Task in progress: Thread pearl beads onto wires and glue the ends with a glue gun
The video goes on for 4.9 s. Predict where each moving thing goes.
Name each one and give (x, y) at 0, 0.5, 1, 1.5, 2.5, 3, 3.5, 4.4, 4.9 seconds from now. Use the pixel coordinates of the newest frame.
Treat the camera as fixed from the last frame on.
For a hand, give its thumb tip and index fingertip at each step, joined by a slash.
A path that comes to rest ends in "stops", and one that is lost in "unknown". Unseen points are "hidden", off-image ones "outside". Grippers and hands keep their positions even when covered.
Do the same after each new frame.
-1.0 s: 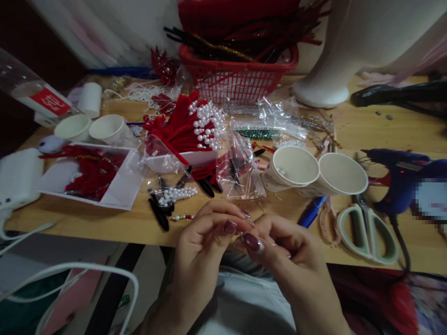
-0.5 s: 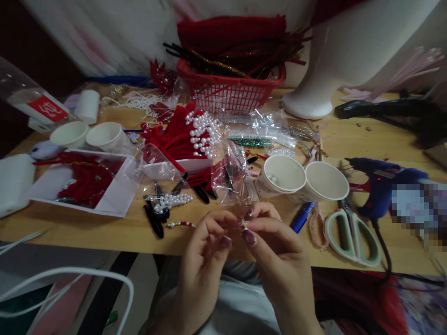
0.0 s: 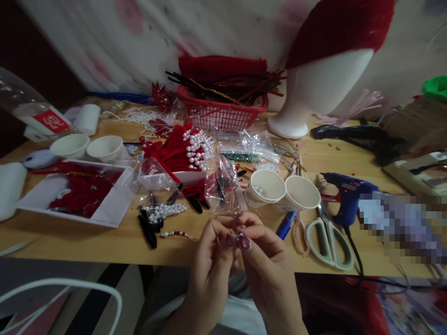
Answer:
thin beading wire: (237, 234) (243, 244) (245, 249) (247, 244) (255, 244) (258, 249) (275, 252) (227, 249) (215, 244)
left hand: (229, 230)/(233, 249) (236, 236)/(227, 259) (246, 234)/(232, 255) (248, 223)/(235, 249) unknown
right hand: (242, 240)/(242, 238) (247, 243)/(249, 248) (258, 250)/(257, 252) (250, 249)/(261, 234) (269, 241)/(278, 247) (273, 248)/(282, 251) (334, 236)/(317, 249) (243, 246)/(235, 255) (216, 251)/(207, 261)

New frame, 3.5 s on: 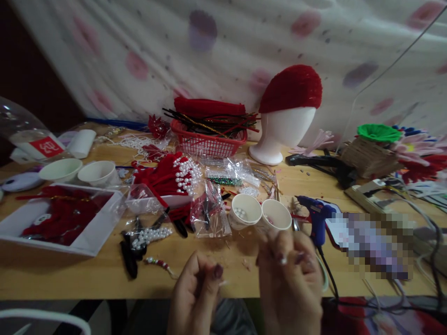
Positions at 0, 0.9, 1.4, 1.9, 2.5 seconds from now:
thin beading wire: (248, 270) (206, 269) (196, 266) (199, 260) (202, 266)
right hand: (288, 251)/(283, 266) (219, 265)/(214, 276) (196, 273)/(188, 284) (202, 268)/(193, 278) (203, 268)/(203, 296)

